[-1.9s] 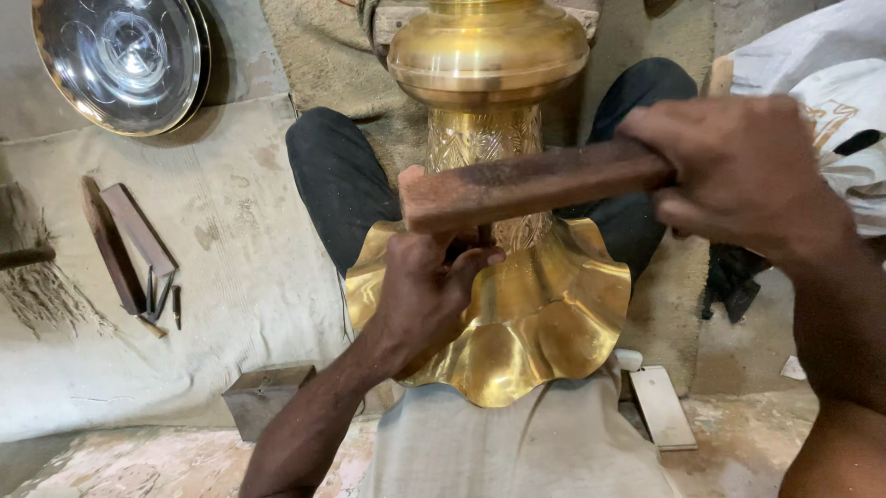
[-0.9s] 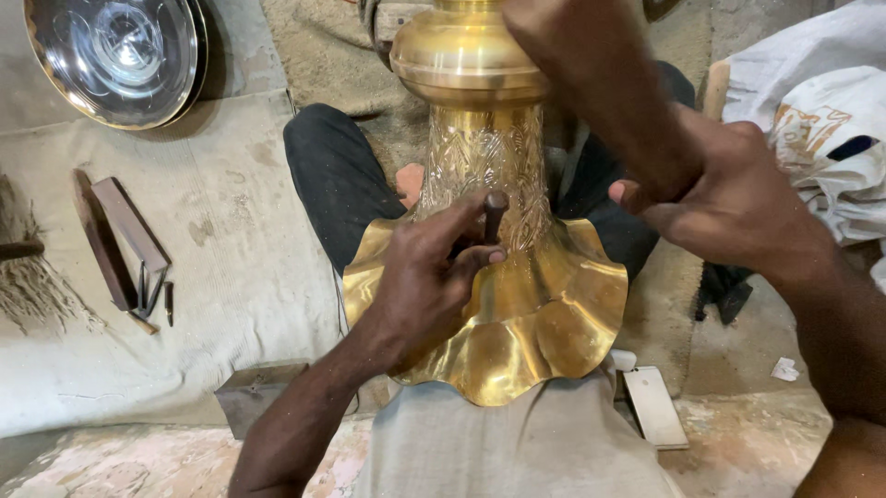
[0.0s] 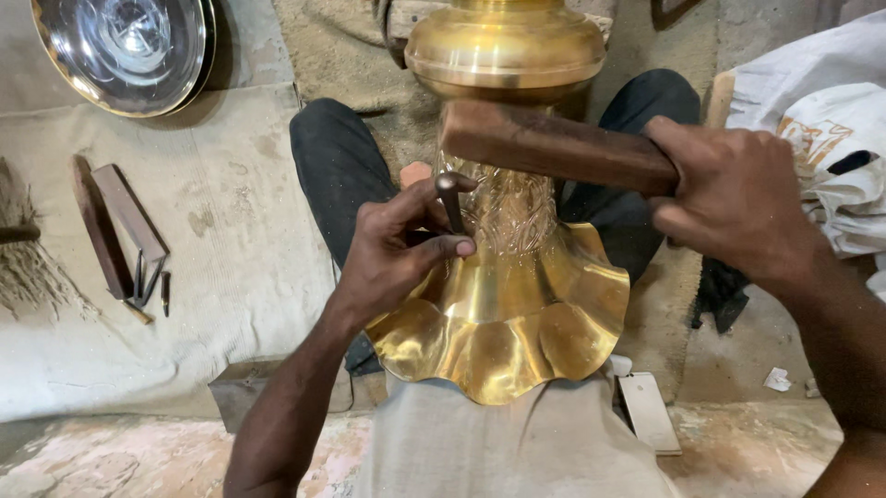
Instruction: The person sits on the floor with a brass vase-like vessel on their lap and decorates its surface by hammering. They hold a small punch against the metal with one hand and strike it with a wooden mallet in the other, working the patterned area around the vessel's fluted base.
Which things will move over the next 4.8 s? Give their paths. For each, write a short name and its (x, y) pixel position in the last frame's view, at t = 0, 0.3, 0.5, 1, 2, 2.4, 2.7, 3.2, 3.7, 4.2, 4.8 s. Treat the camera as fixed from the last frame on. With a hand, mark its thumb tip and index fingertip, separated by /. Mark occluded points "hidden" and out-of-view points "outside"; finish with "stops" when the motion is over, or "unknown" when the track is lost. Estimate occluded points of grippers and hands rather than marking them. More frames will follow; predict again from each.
wooden bar mallet: (568, 148) (547, 135) (533, 151) (529, 161) (575, 116) (587, 168) (578, 234) (602, 170) (663, 165) (611, 187) (615, 196)
small dark metal punch: (453, 208) (454, 213) (453, 217) (453, 218) (463, 217) (475, 225) (468, 262) (539, 224) (547, 226) (536, 227) (519, 237)
left hand: (478, 242)/(480, 180) (472, 248)/(474, 189) (469, 249)/(468, 194) (471, 251)/(454, 218) (471, 255)/(471, 203) (475, 262)/(483, 222) (455, 263)/(499, 240) (524, 252)/(558, 206) (525, 256)/(558, 210) (507, 252)/(547, 218) (509, 252)/(543, 218)
right hand: (658, 193)/(655, 163) (629, 165)/(635, 142) (626, 178)/(611, 149) (638, 182)/(627, 154) (620, 205)/(622, 173) (650, 222)/(648, 195) (657, 234)/(665, 215) (659, 219)/(668, 176) (657, 222)/(673, 192) (663, 243)/(673, 203) (663, 259)/(664, 205)

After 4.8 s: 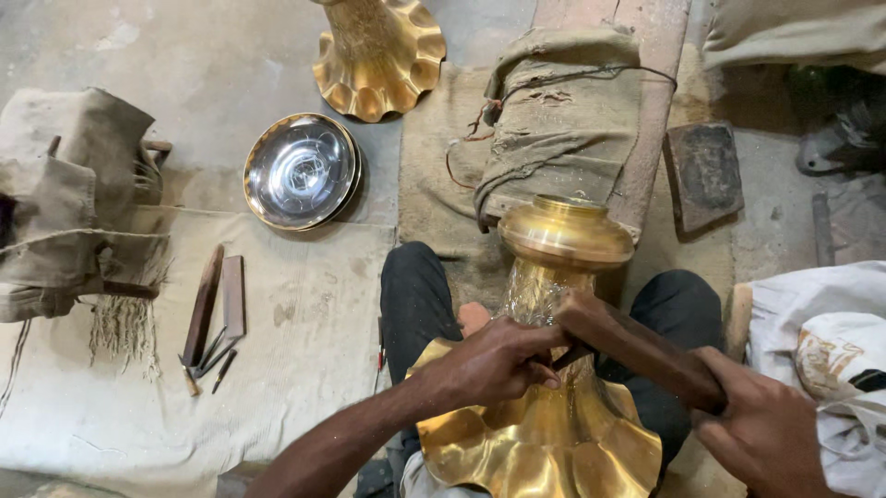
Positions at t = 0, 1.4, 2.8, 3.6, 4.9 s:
wooden bar mallet: (644, 350) (673, 349) (711, 370) (699, 357) (673, 342)
small dark metal punch: (565, 360) (543, 342) (544, 355) (530, 353) (465, 313)
left hand: (556, 371)/(585, 347) (537, 373)/(560, 335) (531, 380)/(562, 348) (520, 379)/(552, 344) (470, 337)/(470, 309)
right hand: (687, 411)/(686, 365) (692, 413)/(718, 385) (700, 398)/(727, 356) (678, 396)/(689, 342) (720, 404)/(715, 342)

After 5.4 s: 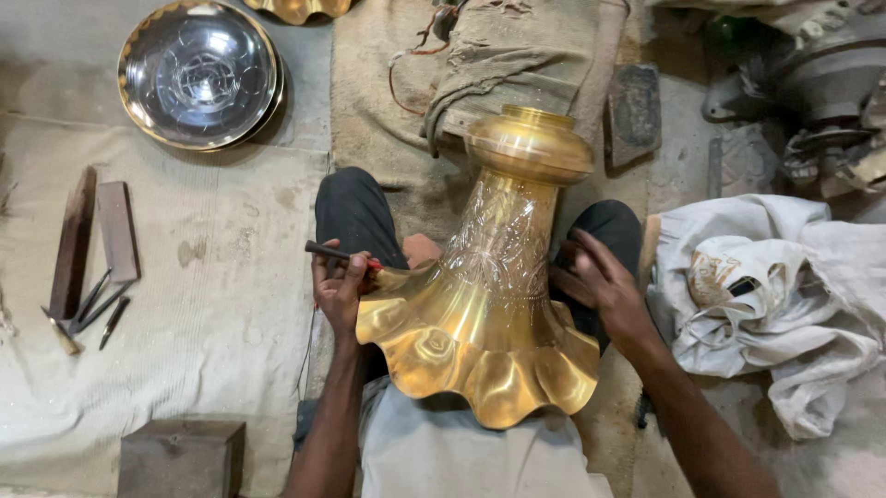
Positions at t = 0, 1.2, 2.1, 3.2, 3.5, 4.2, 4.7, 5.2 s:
wooden bar mallet: hidden hidden hidden (604, 244) (606, 230) (605, 208) (566, 271) (567, 200)
small dark metal punch: (339, 255) (488, 415) (405, 217) (490, 251) (489, 245) (476, 249) (486, 278) (462, 238)
left hand: (358, 241)/(331, 222) (541, 466)/(563, 468) (429, 252)/(421, 221) (484, 283)/(509, 235) (484, 280)/(501, 228) (476, 287)/(483, 234) (476, 299)/(499, 255) (472, 273)/(470, 223)
right hand: (579, 255)/(575, 229) (564, 173)/(493, 168) (528, 264)/(526, 233) (633, 293)/(649, 255) (644, 285)/(650, 240) (613, 292)/(621, 250) (603, 308)/(612, 269) (617, 252)/(618, 205)

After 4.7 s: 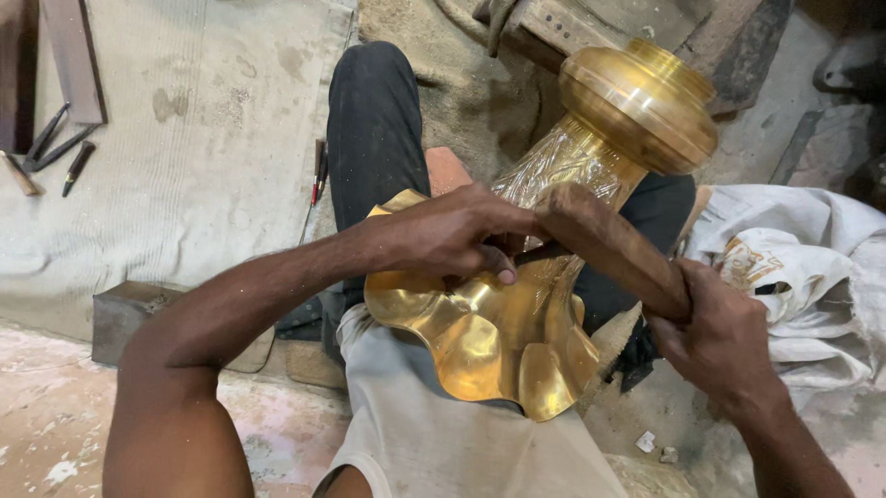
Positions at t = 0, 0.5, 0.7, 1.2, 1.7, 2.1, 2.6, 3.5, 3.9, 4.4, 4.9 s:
wooden bar mallet: (619, 252) (654, 168) (616, 170) (635, 168) (648, 165) (654, 137) (728, 114) (642, 190) (635, 215) (644, 231) (816, 246)
small dark metal punch: (537, 253) (522, 198) (521, 201) (519, 199) (521, 197) (523, 199) (522, 200) (525, 207) (522, 217) (524, 219) (553, 234)
left hand: (519, 275)/(561, 228) (525, 246)/(537, 180) (528, 244)/(533, 177) (527, 246)/(527, 178) (531, 244)/(533, 175) (531, 247)/(537, 174) (528, 246)/(539, 178) (526, 254)/(538, 190) (520, 256)/(541, 187) (521, 265)/(548, 194) (532, 271)/(588, 227)
right hand: (648, 305)/(675, 266) (692, 250)/(716, 193) (694, 237)/(700, 189) (713, 236)/(713, 179) (732, 237)/(730, 179) (734, 235)/(742, 174) (733, 235)/(758, 170) (711, 270)/(724, 208) (702, 282)/(714, 223) (689, 297)/(710, 252) (691, 268)/(719, 271)

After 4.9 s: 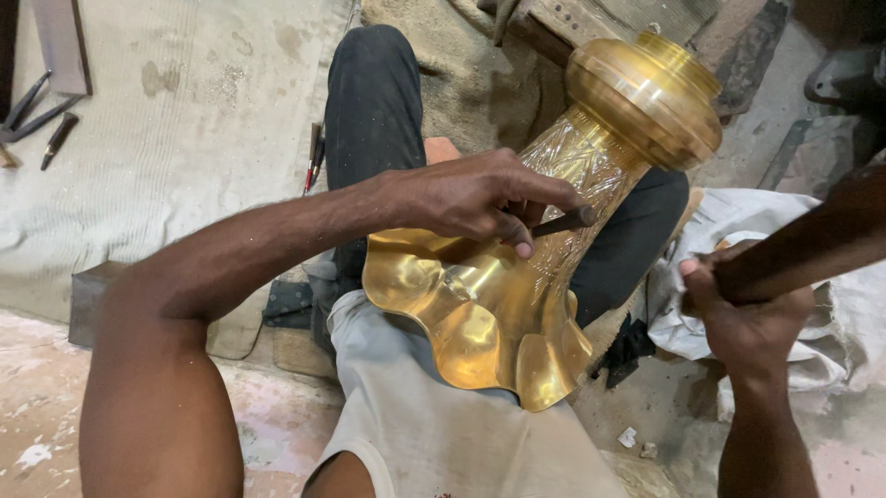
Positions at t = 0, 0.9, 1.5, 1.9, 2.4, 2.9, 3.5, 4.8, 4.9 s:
wooden bar mallet: (810, 246) (809, 258) (689, 246) (687, 247) (674, 234) (663, 230) (681, 204) (674, 226) (705, 218)
small dark metal punch: (558, 224) (556, 227) (552, 226) (553, 226) (547, 226) (540, 223) (594, 231) (583, 232) (588, 235)
left hand: (535, 260)/(593, 218) (529, 261)/(589, 211) (522, 261)/(582, 209) (521, 261)/(580, 201) (521, 264)/(574, 206) (521, 261)/(568, 208) (580, 266)/(627, 214) (568, 266)/(598, 213) (573, 267)/(598, 222)
right hand: (688, 264)/(715, 268) (682, 279)/(707, 284) (671, 274)/(693, 260) (677, 276)/(697, 265) (683, 282)/(700, 263) (682, 286)/(697, 264) (641, 277)/(691, 242) (675, 284)/(701, 244) (668, 282)/(700, 245)

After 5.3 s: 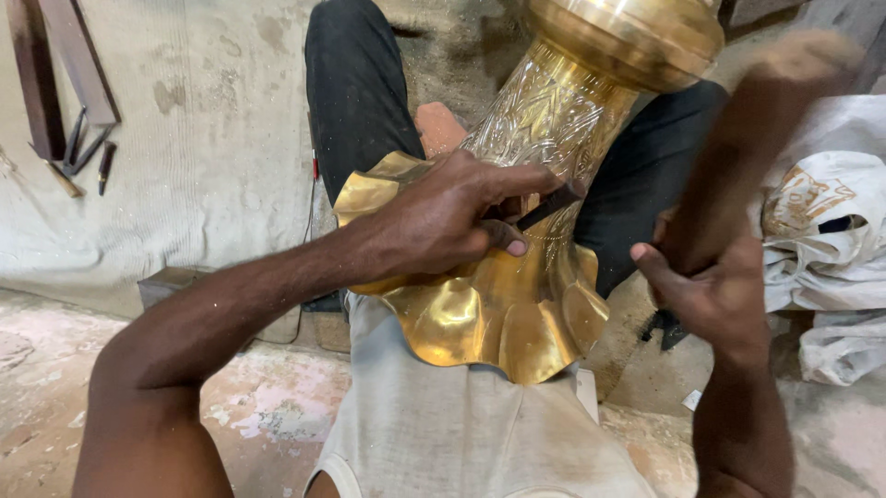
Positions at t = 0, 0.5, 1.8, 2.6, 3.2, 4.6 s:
wooden bar mallet: (741, 155) (635, 240) (671, 213) (801, 223) (684, 192) (713, 151)
small dark metal punch: (547, 208) (537, 225) (564, 215) (562, 211) (559, 209) (540, 206)
left hand: (530, 246)/(565, 189) (536, 252)/(581, 214) (540, 241)/(600, 193) (535, 241)/(595, 192) (533, 239)/(580, 193) (525, 246)/(558, 189)
right hand: (640, 255)/(676, 221) (650, 264)/(687, 250) (657, 251)/(691, 248) (661, 242)/(691, 248) (649, 234)/(686, 219) (643, 226)/(678, 210)

